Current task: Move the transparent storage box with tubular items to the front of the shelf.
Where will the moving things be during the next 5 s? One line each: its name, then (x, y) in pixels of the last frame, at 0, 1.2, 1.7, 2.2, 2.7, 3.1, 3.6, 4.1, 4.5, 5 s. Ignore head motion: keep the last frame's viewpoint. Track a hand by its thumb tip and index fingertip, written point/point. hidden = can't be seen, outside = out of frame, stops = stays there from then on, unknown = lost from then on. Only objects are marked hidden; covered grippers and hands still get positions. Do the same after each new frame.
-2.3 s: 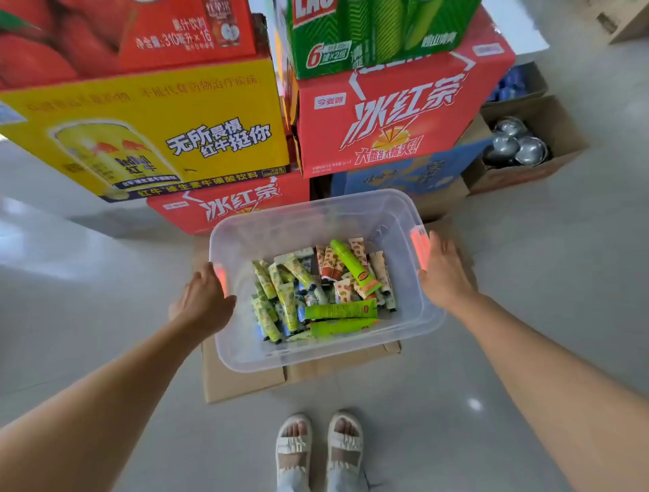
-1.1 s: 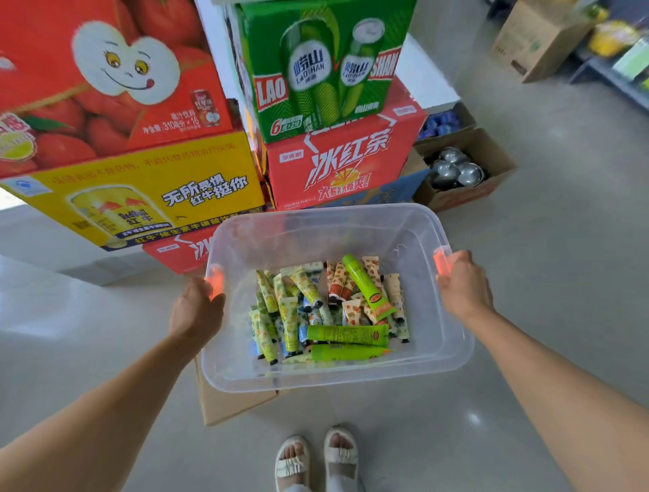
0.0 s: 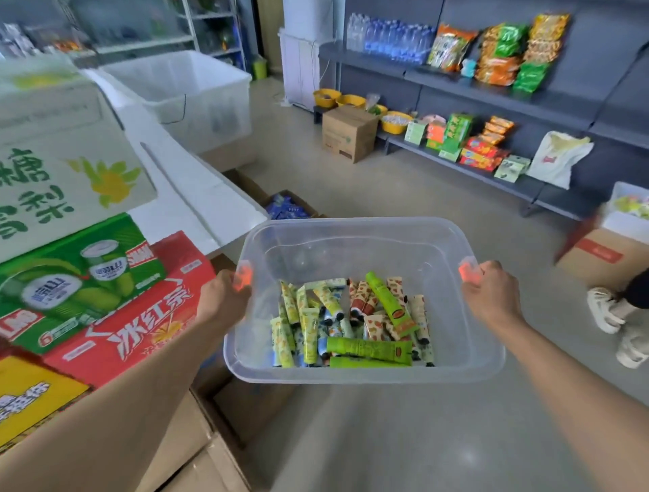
transparent storage box with orange handles: (360, 301) (428, 122) (406, 85) (386, 59) (361, 50) (353, 52) (355, 63) (356, 79) (355, 89) (355, 92)
left hand: (242, 280)/(234, 288) (370, 105)/(365, 120) (360, 80)/(356, 83) (349, 55)/(344, 57) (330, 45)/(326, 46) (328, 42)/(326, 44) (334, 55)/(333, 56) (339, 73)/(338, 73) (339, 82)/(338, 82) (338, 84)/(337, 85)
right hand: (470, 275)/(480, 280) (485, 113)/(487, 116) (453, 74)/(456, 76) (421, 51)/(423, 57) (394, 47)/(397, 47) (385, 54)/(389, 55) (381, 67)/(385, 67) (377, 83)/(382, 83) (375, 93)/(379, 94) (374, 96)/(379, 97)

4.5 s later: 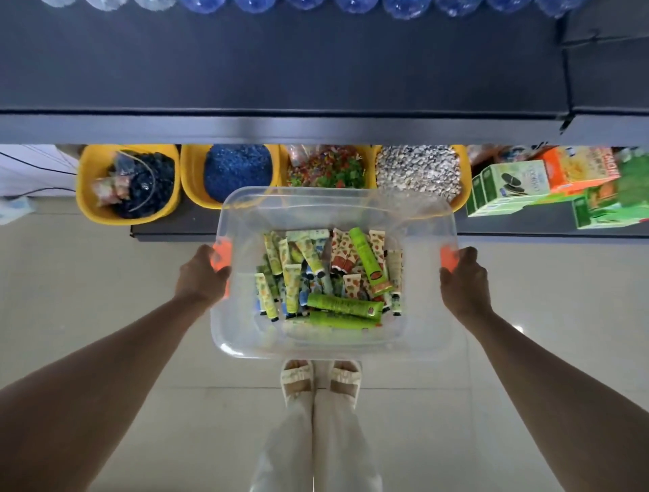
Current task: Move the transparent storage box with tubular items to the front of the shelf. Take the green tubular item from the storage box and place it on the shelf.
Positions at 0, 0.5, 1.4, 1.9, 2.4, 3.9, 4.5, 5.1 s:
left hand: (226, 266)/(213, 256) (227, 270)/(217, 261) (273, 291)/(282, 257) (324, 303)/(326, 287) (323, 306)/(328, 290) unknown
right hand: (446, 269)/(459, 259) (442, 276)/(457, 264) (390, 286)/(402, 249) (378, 280)/(385, 258) (375, 267)/(386, 251) unknown

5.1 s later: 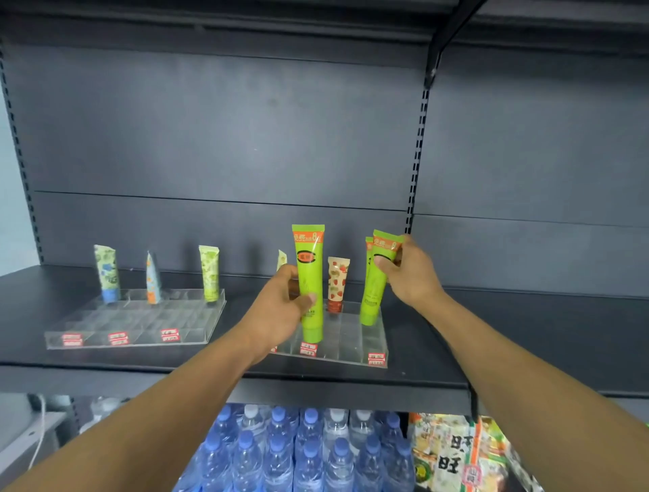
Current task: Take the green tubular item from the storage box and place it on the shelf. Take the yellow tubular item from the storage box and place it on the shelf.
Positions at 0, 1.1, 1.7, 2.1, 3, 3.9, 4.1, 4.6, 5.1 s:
large green tube: (310, 283) (374, 280) (376, 296) (367, 295) stops
left hand: (315, 293)/(316, 277) (374, 291)/(374, 275) (373, 309)/(372, 290) (348, 328)/(348, 290) outside outside outside outside outside
right hand: (377, 256)/(386, 250) (421, 294)/(433, 275) (414, 317)/(426, 295) (404, 337)/(418, 297) outside outside outside outside outside

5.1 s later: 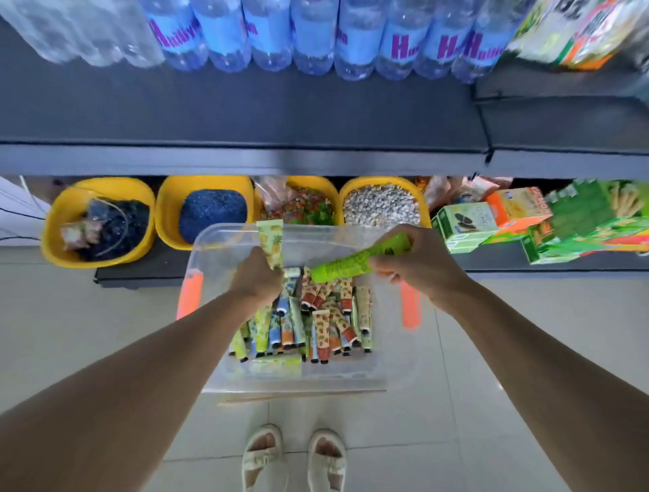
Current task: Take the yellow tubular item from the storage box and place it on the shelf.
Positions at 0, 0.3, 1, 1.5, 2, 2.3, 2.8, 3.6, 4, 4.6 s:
large green tube: (359, 261) (449, 122) hidden hidden hidden hidden hidden hidden hidden hidden
small yellow patterned tube: (271, 246) (247, 106) hidden hidden hidden hidden hidden hidden hidden hidden
left hand: (277, 267)/(271, 261) (251, 161)/(245, 157) unknown
right hand: (371, 266)/(379, 255) (432, 77)/(443, 83) unknown

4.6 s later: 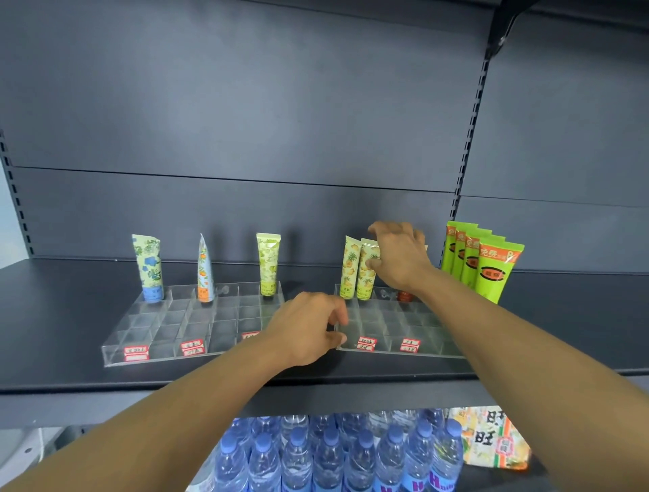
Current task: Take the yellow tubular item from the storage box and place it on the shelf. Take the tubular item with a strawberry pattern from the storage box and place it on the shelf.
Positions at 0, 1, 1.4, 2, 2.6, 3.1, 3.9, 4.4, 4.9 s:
small yellow patterned tube: hidden outside outside outside outside outside outside (340, 360) (344, 278)
strawberry-patterned tube: hidden outside outside outside outside outside outside (519, 339) (433, 254)
left hand: (346, 334)/(348, 318) outside outside outside outside outside outside (345, 345)/(341, 343) (347, 273)/(341, 264)
right hand: (367, 258)/(371, 229) outside outside outside outside outside outside (482, 308)/(487, 282) (441, 236)/(447, 232)

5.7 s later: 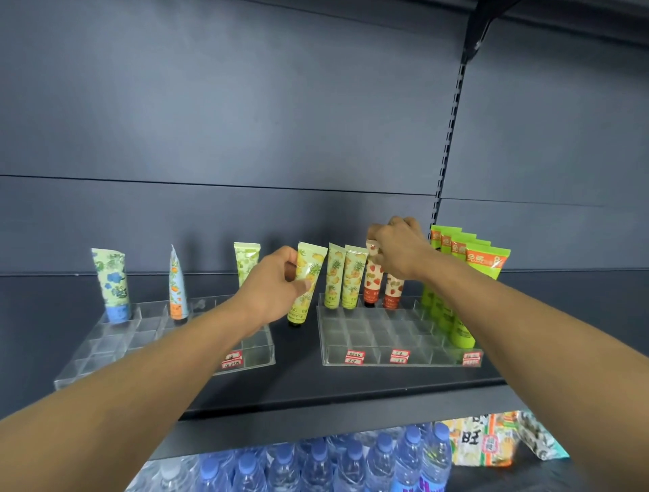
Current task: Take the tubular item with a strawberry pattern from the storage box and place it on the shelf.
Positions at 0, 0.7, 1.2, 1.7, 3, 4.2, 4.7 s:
small yellow patterned tube: (305, 283) (294, 284) (275, 269) (348, 265) (339, 285) hidden hidden
strawberry-patterned tube: (373, 273) (371, 290) (371, 290) (371, 290) (371, 290) hidden hidden
left hand: (309, 280)/(309, 268) (296, 284)/(286, 268) (266, 280)/(257, 262) (285, 325)/(281, 304) (330, 350)/(330, 323) outside outside
right hand: (375, 250)/(372, 236) (359, 238)/(357, 214) (272, 244)/(287, 243) (345, 237)/(353, 236) (345, 272)/(354, 239) outside outside

